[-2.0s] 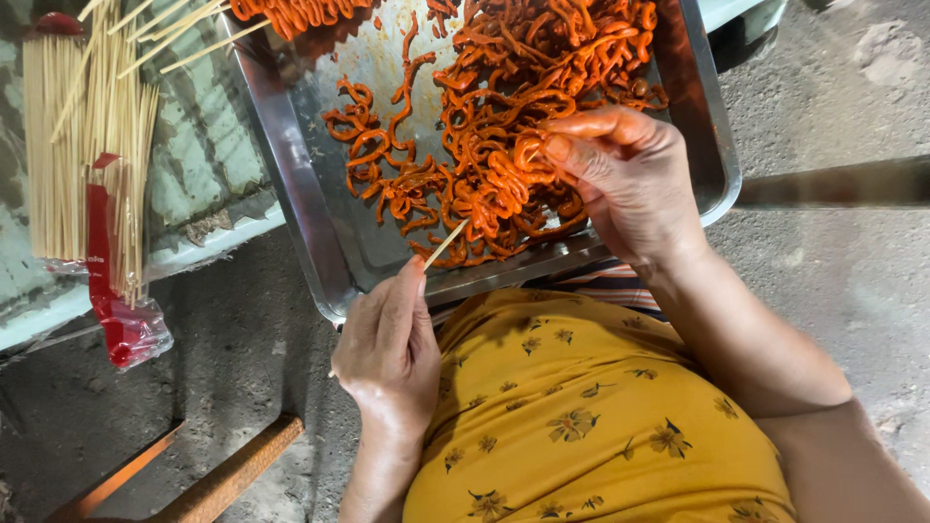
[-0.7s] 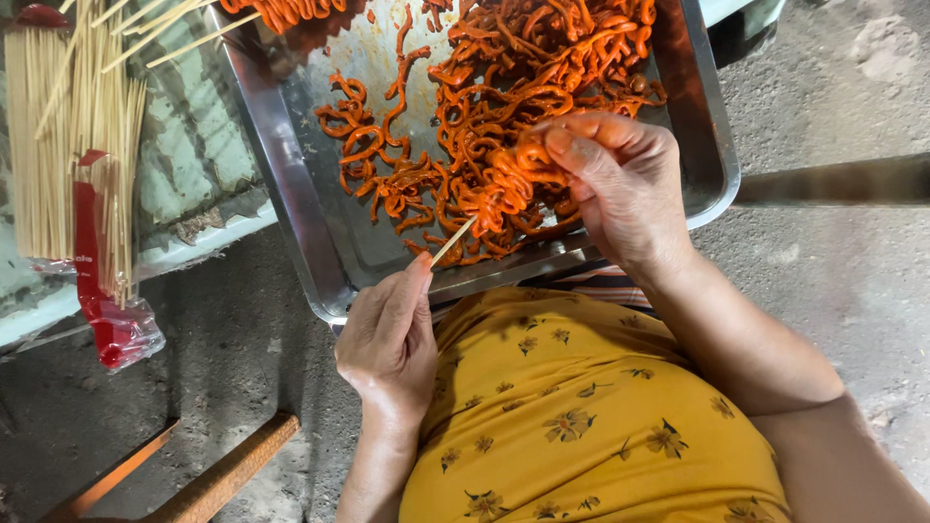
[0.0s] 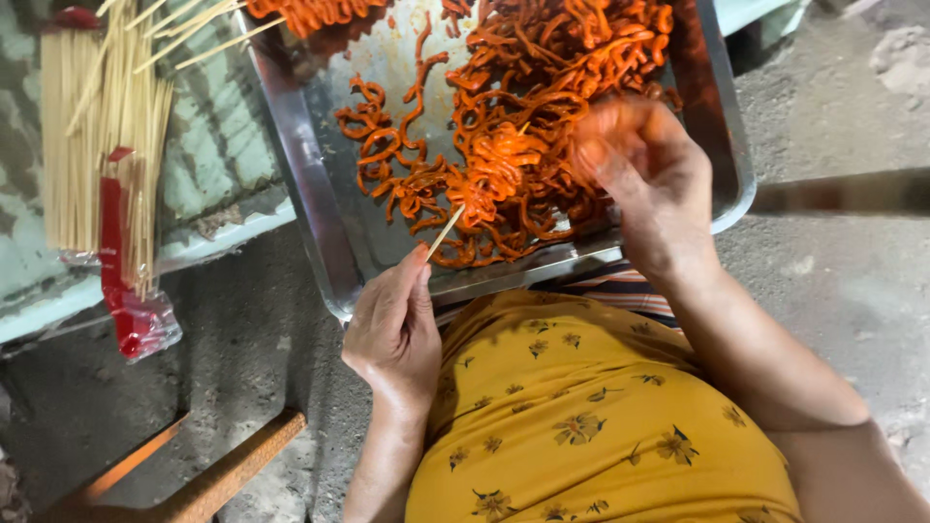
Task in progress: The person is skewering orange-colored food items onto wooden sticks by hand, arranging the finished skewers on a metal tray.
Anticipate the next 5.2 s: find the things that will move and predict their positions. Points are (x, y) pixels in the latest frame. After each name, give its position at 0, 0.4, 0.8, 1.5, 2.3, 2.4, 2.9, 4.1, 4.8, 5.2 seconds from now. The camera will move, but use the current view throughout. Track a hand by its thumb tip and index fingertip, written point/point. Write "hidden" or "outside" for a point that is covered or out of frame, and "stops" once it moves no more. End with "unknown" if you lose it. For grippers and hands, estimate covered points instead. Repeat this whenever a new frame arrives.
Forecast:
wooden skewer with orange food: (471, 196) (482, 204) (485, 207) (489, 211) (489, 205) (489, 204) (499, 197) (491, 190) (498, 191) (501, 195)
orange food strand: (577, 150) (548, 132) (534, 148) (541, 156) (509, 167) (508, 171) (507, 181) (481, 199) (482, 207) (485, 206)
left hand: (427, 270)/(416, 253) (433, 275)/(426, 259) (436, 273)/(426, 256) (436, 281)/(429, 260) (443, 269)/(432, 253) (446, 272)/(436, 252) (452, 275)/(443, 253) (452, 260)/(441, 252) stops
right hand: (589, 147)/(591, 124) (583, 133)/(570, 121) (570, 137)/(572, 124) (574, 148)/(575, 125) (535, 156)/(523, 120) (524, 138)/(498, 113) (519, 155)/(497, 140) (476, 220)/(467, 173) (487, 211)/(479, 166) (474, 224)/(465, 183)

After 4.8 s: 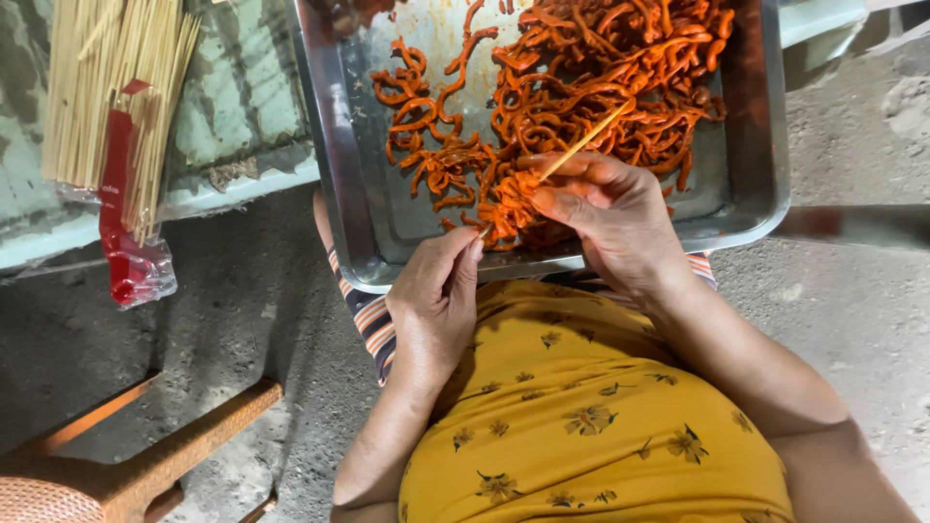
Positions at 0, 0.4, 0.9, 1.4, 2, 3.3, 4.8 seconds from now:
wooden skewer with orange food: (543, 176) (546, 180) (548, 181) (541, 181) (545, 184) (544, 188) (359, 134)
orange food strand: (526, 189) (530, 188) (554, 165) (565, 154) (579, 146) (569, 166) hidden
left hand: (476, 243)/(469, 232) (482, 247)/(472, 235) (485, 246)/(477, 234) (477, 249)/(468, 234) (480, 252)/(473, 237) (473, 256)/(479, 227) (365, 221)/(356, 208)
right hand: (532, 193)/(529, 147) (517, 205)/(513, 163) (551, 169)/(563, 132) (610, 155)/(610, 119) (631, 128)/(633, 112) (604, 157)/(602, 151) (651, 154)/(651, 122)

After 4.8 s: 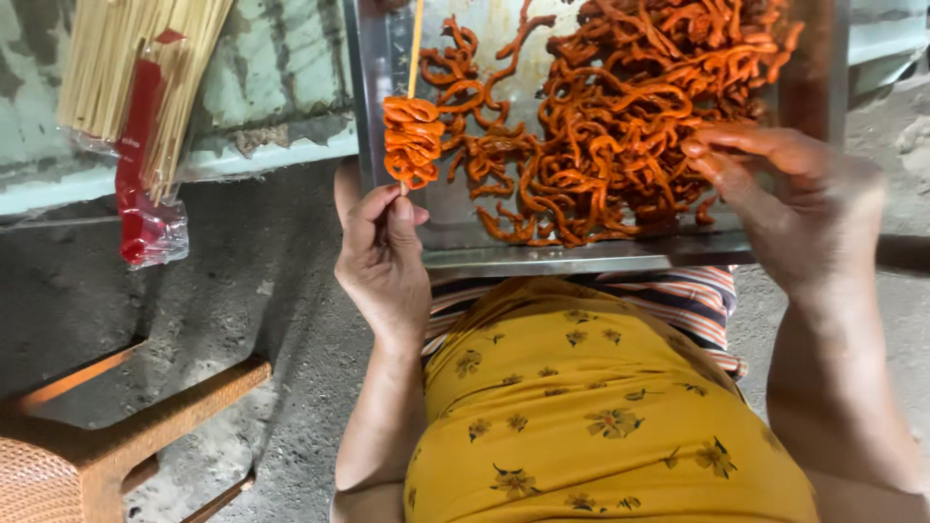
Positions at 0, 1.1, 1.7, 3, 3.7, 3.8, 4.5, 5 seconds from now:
wooden skewer with orange food: (411, 116) (450, 124) (487, 134) (584, 197) (582, 198) (584, 199) (575, 206) (556, 191)
orange food strand: hidden (603, 144) (626, 173) (684, 157) (676, 157) (676, 157) (650, 168) (661, 145)
left hand: (406, 204)/(398, 190) (424, 213)/(420, 198) (453, 216)/(448, 198) (517, 257)/(512, 240) (513, 259)/(513, 242) (513, 261)/(515, 241) (507, 269)/(507, 248) (488, 252)/(485, 237)
right hand: (705, 164)/(710, 132) (624, 152)/(621, 131) (640, 184)/(617, 160) (716, 138)/(708, 118) (711, 142)/(698, 122) (712, 142)/(699, 124) (670, 163)/(664, 146) (695, 168)/(703, 147)

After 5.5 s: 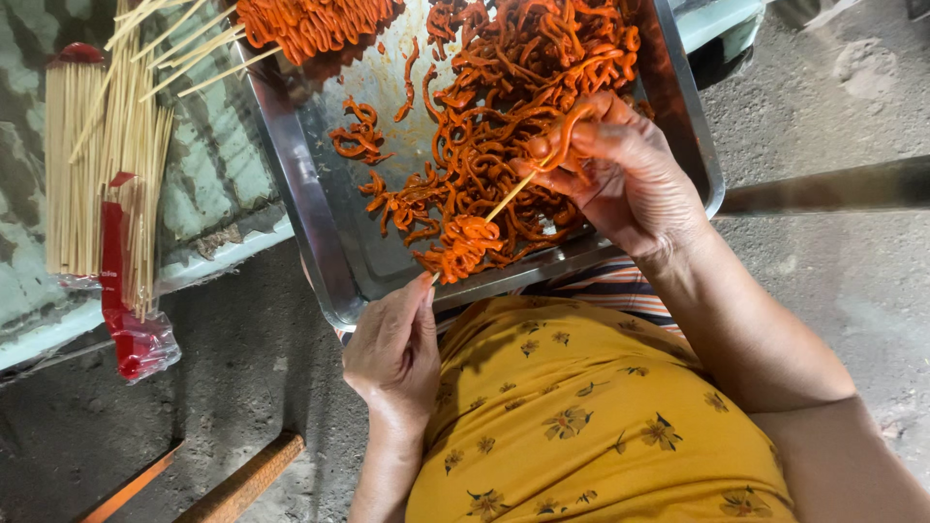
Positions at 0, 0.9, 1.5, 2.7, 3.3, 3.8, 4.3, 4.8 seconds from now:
orange food strand: (559, 145) (548, 150) (547, 152) (551, 166) stops
left hand: (432, 293)/(422, 280) (432, 290)/(421, 278) (430, 296)/(423, 276) (413, 281)/(407, 270) (420, 287)/(412, 271) (409, 299)/(414, 278) (415, 286)/(415, 274) (425, 288)/(418, 271)
right hand: (587, 131)/(584, 115) (576, 152)/(571, 131) (576, 156)/(578, 124) (579, 143)/(571, 136) (582, 147)/(571, 135) (580, 159)/(579, 138) (576, 162)/(567, 143) (582, 156)/(578, 136)

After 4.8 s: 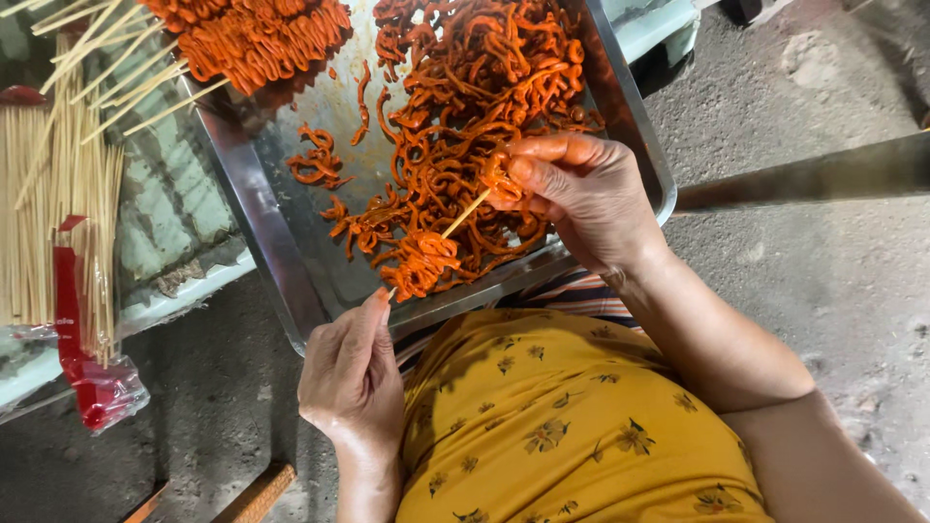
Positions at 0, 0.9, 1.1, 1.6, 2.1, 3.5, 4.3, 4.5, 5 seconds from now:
orange food strand: (503, 177) (493, 166) (482, 167) (490, 169) (496, 175) (495, 171) (492, 175) (493, 185) (480, 168)
right hand: (530, 163)/(524, 144) (549, 141)/(525, 133) (556, 168)/(521, 142) (533, 186)/(525, 164) (530, 168)/(527, 152) (531, 161)/(530, 136) (515, 178)/(519, 153) (523, 182)/(519, 160) (514, 139)/(465, 132)

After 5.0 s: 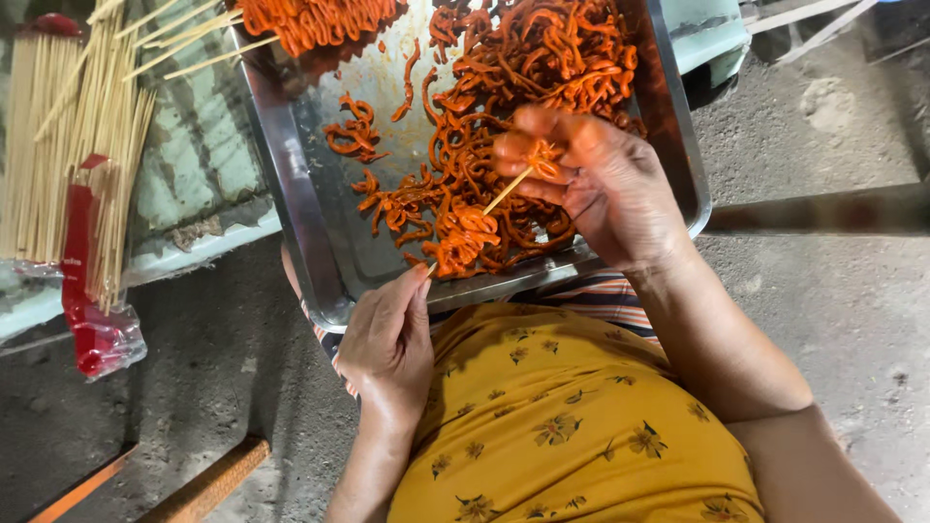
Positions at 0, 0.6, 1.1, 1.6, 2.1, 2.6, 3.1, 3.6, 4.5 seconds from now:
wooden skewer with orange food: (481, 215) (492, 208) (474, 207) (392, 168) (394, 172) (394, 171) (398, 175) stops
orange food strand: (543, 158) (495, 202) (478, 203) (394, 166) (395, 172) (395, 170) (400, 175) stops
orange food strand: hidden hidden hidden (545, 170) (552, 175) (627, 167) (554, 168) hidden hidden
left hand: (424, 280)/(413, 270) (434, 283)/(427, 262) (424, 272)/(410, 266) (368, 259)/(360, 248) (368, 262)/(358, 254) stops
right hand: (585, 133)/(534, 121) (515, 185)/(502, 179) (627, 141)/(618, 130) (579, 181)/(580, 161) (584, 191)/(577, 174) (689, 173)/(693, 153) (600, 149)/(603, 116) (556, 187)/(567, 172) (605, 197)/(603, 181)

